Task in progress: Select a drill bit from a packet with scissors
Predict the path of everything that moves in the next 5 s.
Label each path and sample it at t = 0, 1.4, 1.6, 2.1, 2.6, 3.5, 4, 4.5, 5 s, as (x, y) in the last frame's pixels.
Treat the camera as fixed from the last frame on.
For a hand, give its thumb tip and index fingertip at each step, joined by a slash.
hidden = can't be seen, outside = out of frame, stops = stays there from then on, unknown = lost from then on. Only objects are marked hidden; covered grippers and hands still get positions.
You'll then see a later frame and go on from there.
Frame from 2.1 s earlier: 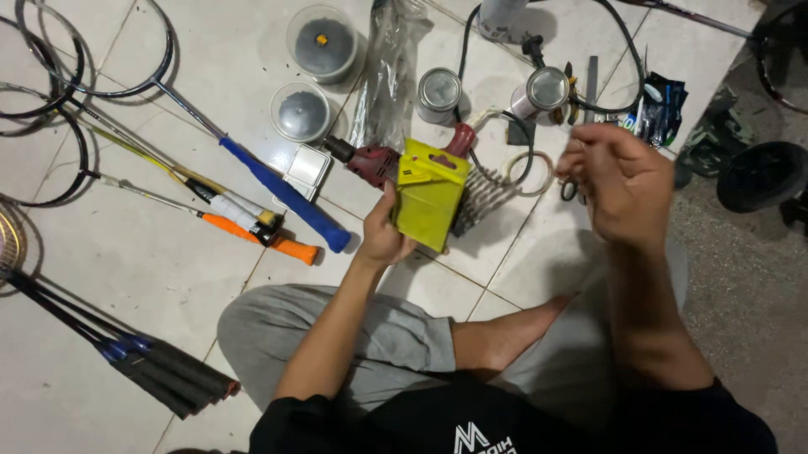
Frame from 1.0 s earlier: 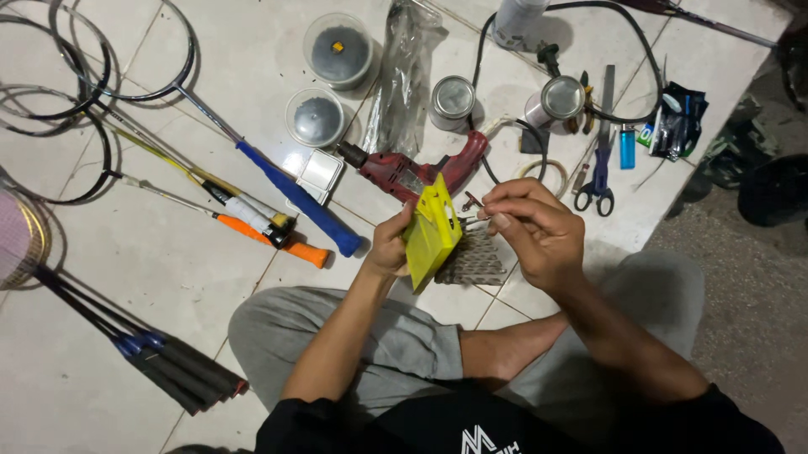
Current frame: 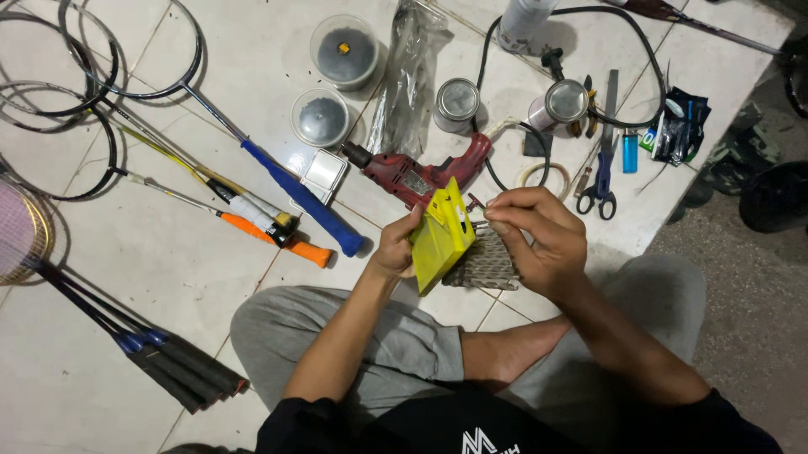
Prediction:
yellow drill bit case: (443, 237) (467, 191) (474, 189) (467, 180) (442, 165) (413, 154) (403, 152) (394, 150) (410, 153)
left hand: (415, 215)/(452, 220) (416, 176)/(463, 175) (458, 209)/(463, 179) (477, 223)/(471, 187) (452, 201)/(444, 190) (430, 188)/(421, 175) (421, 182)/(411, 174) (415, 178)/(404, 169) (429, 187)/(417, 175)
right hand: (491, 219)/(486, 214) (482, 201)/(482, 201) (480, 201)/(480, 200) (482, 194)/(491, 176) (462, 217)/(462, 200) (461, 248)/(470, 245) (485, 232)/(475, 228) (484, 234)/(472, 223) (476, 237)/(480, 221)

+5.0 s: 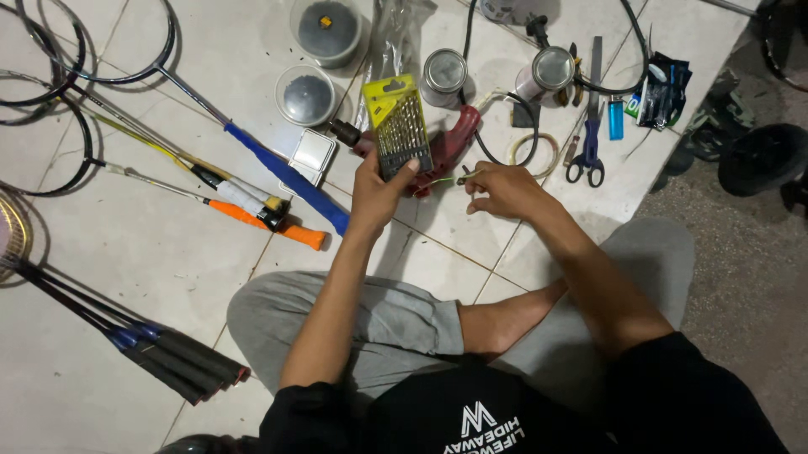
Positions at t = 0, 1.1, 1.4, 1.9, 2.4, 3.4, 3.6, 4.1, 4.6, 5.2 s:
yellow drill bit case: (398, 126) (456, 159) (510, 146) (499, 198) stops
small silver pocket scale: (311, 155) (311, 155) (311, 155) (311, 155) (311, 155) (309, 144) (313, 147) (399, 76) (456, 24) (483, 51)
left hand: (419, 160)/(406, 150) (463, 195)/(443, 158) (443, 174)/(446, 182) (395, 133)/(388, 119) (381, 78)/(384, 57) (330, 173)/(284, 135) (318, 176)/(299, 152) (431, 88)/(384, 54) (473, 26)/(436, 24) outside
right hand: (468, 211)/(471, 195) (466, 172)/(472, 164) (511, 158)/(521, 167) (504, 212)/(522, 218) (528, 191)/(521, 189) (564, 137)/(561, 120) (564, 140)/(557, 125) (561, 134)/(553, 125) (594, 110)/(584, 110) (603, 107)/(596, 107)

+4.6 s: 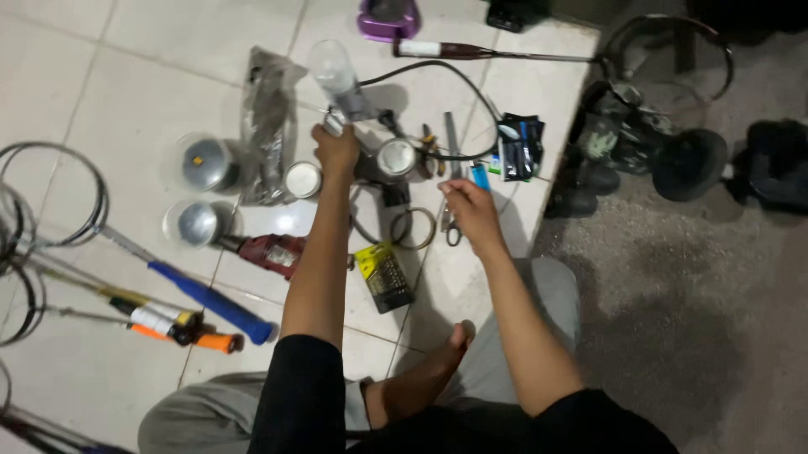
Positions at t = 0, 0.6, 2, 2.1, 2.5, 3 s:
small silver pocket scale: (333, 124) (348, 148) stops
unstrung racket with maroon and white handle: (555, 58) (555, 58) (551, 152) (471, 124) (408, 296) (506, 396)
left hand: (347, 123)/(318, 125) (403, 91)/(400, 90) (431, 336)/(429, 293) (333, 312)/(346, 282) (140, 362)/(186, 323) (257, 443)/(287, 440)
right hand: (445, 186)/(441, 185) (452, 181)/(449, 181) (510, 231)/(506, 218) (439, 261)/(434, 238) (408, 378)/(426, 391) (435, 398)/(437, 409)

